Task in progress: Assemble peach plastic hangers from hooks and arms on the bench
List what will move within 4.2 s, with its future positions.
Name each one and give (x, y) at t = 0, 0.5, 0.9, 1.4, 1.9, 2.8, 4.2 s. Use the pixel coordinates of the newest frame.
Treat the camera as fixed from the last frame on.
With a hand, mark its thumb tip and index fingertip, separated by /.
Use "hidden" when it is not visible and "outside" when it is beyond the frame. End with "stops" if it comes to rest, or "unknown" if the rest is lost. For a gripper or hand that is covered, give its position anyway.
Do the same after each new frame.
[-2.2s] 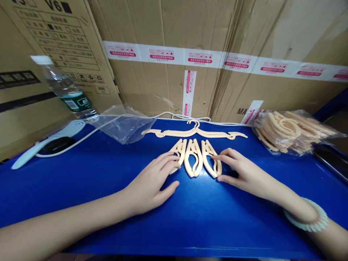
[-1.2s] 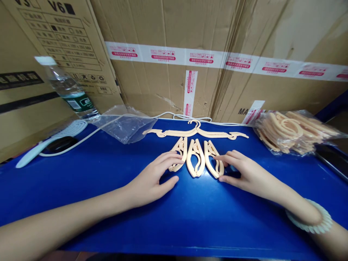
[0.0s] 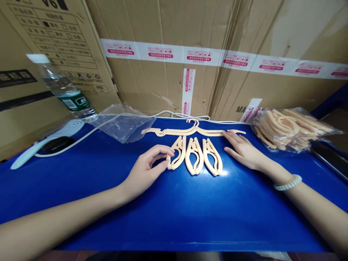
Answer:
peach folding hanger: (195, 130) (201, 134) (214, 120) (196, 134) (195, 138) (197, 182) (194, 172)
left hand: (169, 160)/(173, 157) (168, 160)/(172, 157) (166, 155)/(168, 144) (172, 161)/(177, 141) (172, 152)/(168, 141) (176, 159)/(171, 145) (181, 181)/(193, 163)
right hand: (224, 147)/(221, 133) (228, 143)/(226, 145) (245, 135)/(246, 135) (233, 151)/(226, 148) (247, 150)/(230, 144) (225, 151)/(220, 143) (212, 186)/(197, 168)

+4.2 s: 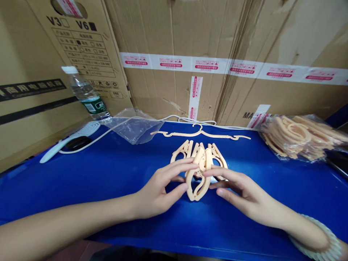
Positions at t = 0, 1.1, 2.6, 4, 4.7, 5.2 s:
peach folding hanger: (199, 175) (234, 162) (235, 159) stops
peach folding hanger: (201, 132) (201, 132) (201, 132) (216, 126) (198, 140) (198, 141)
left hand: (187, 184)/(198, 167) (186, 195)/(194, 166) (176, 158)/(175, 150) (171, 154)/(170, 148) (178, 160)/(183, 150) (177, 157)/(180, 149)
right hand: (217, 190)/(202, 172) (238, 180)/(229, 157) (243, 161)/(230, 153) (245, 145)/(249, 145) (240, 157)/(235, 153) (245, 155)/(231, 151)

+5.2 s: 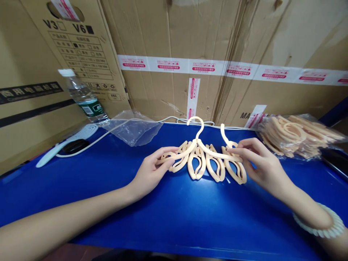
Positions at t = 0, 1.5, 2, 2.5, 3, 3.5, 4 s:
peach folding hanger: (197, 141) (195, 172) (199, 171) (200, 165) (200, 169) (200, 170) (260, 151)
left hand: (176, 158)/(178, 150) (182, 169)/(181, 168) (184, 179)/(191, 169) (187, 182)/(194, 163) (187, 191)/(195, 156) (183, 189)/(194, 156) (180, 183)/(194, 159)
right hand: (242, 155)/(229, 151) (214, 191)/(201, 168) (215, 187)/(202, 166) (216, 192)/(205, 166) (218, 198)/(203, 169) (218, 198)/(202, 169) (259, 152)/(250, 147)

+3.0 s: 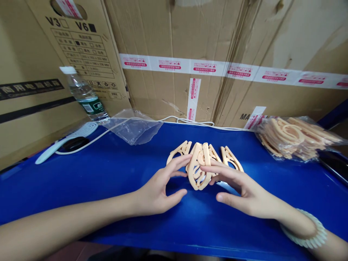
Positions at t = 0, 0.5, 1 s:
peach folding hanger: (199, 167) (199, 168) (256, 152)
left hand: (186, 190)/(195, 155) (182, 187)/(194, 155) (179, 181)/(193, 158)
right hand: (216, 197)/(202, 168) (216, 196)/(201, 168) (258, 153)/(249, 148)

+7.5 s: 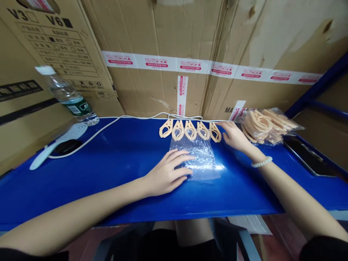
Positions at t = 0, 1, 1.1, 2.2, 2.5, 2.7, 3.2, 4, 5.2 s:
peach folding hanger: (190, 130) (190, 130) (190, 130) (190, 130) (190, 130) (190, 130) (190, 130) (191, 131) (234, 187)
peach folding hanger: (203, 130) (203, 130) (203, 130) (203, 130) (211, 134) (220, 139) (213, 194) (181, 153) (181, 153)
peach folding hanger: (215, 132) (230, 172) (218, 176) (203, 154) stops
clear plastic bag: (195, 157) (193, 160) (193, 160) (196, 164) (200, 169) (200, 168) (196, 167) stops
left hand: (184, 174)/(192, 172) (189, 214)/(202, 193) (189, 214)/(201, 193) (190, 215)/(203, 199) (193, 234)/(210, 210) (197, 230)/(211, 205) (202, 217)/(213, 204) (196, 217)/(211, 203) (194, 216)/(210, 203)
right hand: (223, 132)/(214, 124) (252, 182)/(244, 170) (244, 196)/(231, 182) (204, 129)/(199, 125) (216, 132)/(208, 130) (234, 139)/(230, 141) (239, 219)/(220, 210) (197, 133)/(187, 131) (261, 205)/(255, 204)

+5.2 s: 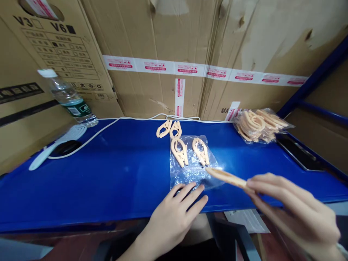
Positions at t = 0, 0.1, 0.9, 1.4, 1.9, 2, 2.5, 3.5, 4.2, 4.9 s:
peach folding hanger: (164, 129) (164, 129) (164, 129) (164, 129) (164, 129) (164, 129) (164, 129) (163, 130) (203, 176) (195, 149)
peach folding hanger: (176, 130) (176, 130) (176, 130) (175, 130) (191, 128) (199, 133) (201, 174) (178, 152) stops
peach folding hanger: (228, 178) (220, 192) (200, 148) stops
clear plastic bag: (194, 164) (194, 164) (191, 164) (195, 166) (195, 164) (195, 164) (192, 161) (195, 166) (192, 163) (187, 162)
left hand: (193, 211)/(207, 197) (192, 210)/(207, 197) (194, 211)/(207, 197) (198, 218)/(207, 198) (197, 216)/(205, 197) (198, 215)/(205, 197) (198, 211)/(206, 194) (198, 221)/(206, 199) (197, 219)/(205, 197) (196, 216)/(208, 199)
right hand: (252, 193)/(246, 191) (249, 208)/(236, 203) (201, 163)/(204, 166) (176, 130)/(172, 127) (203, 129)/(197, 126) (214, 138)/(208, 134) (213, 204)/(205, 202) (164, 132)/(159, 126) (228, 189)/(215, 184) (191, 168)/(195, 171)

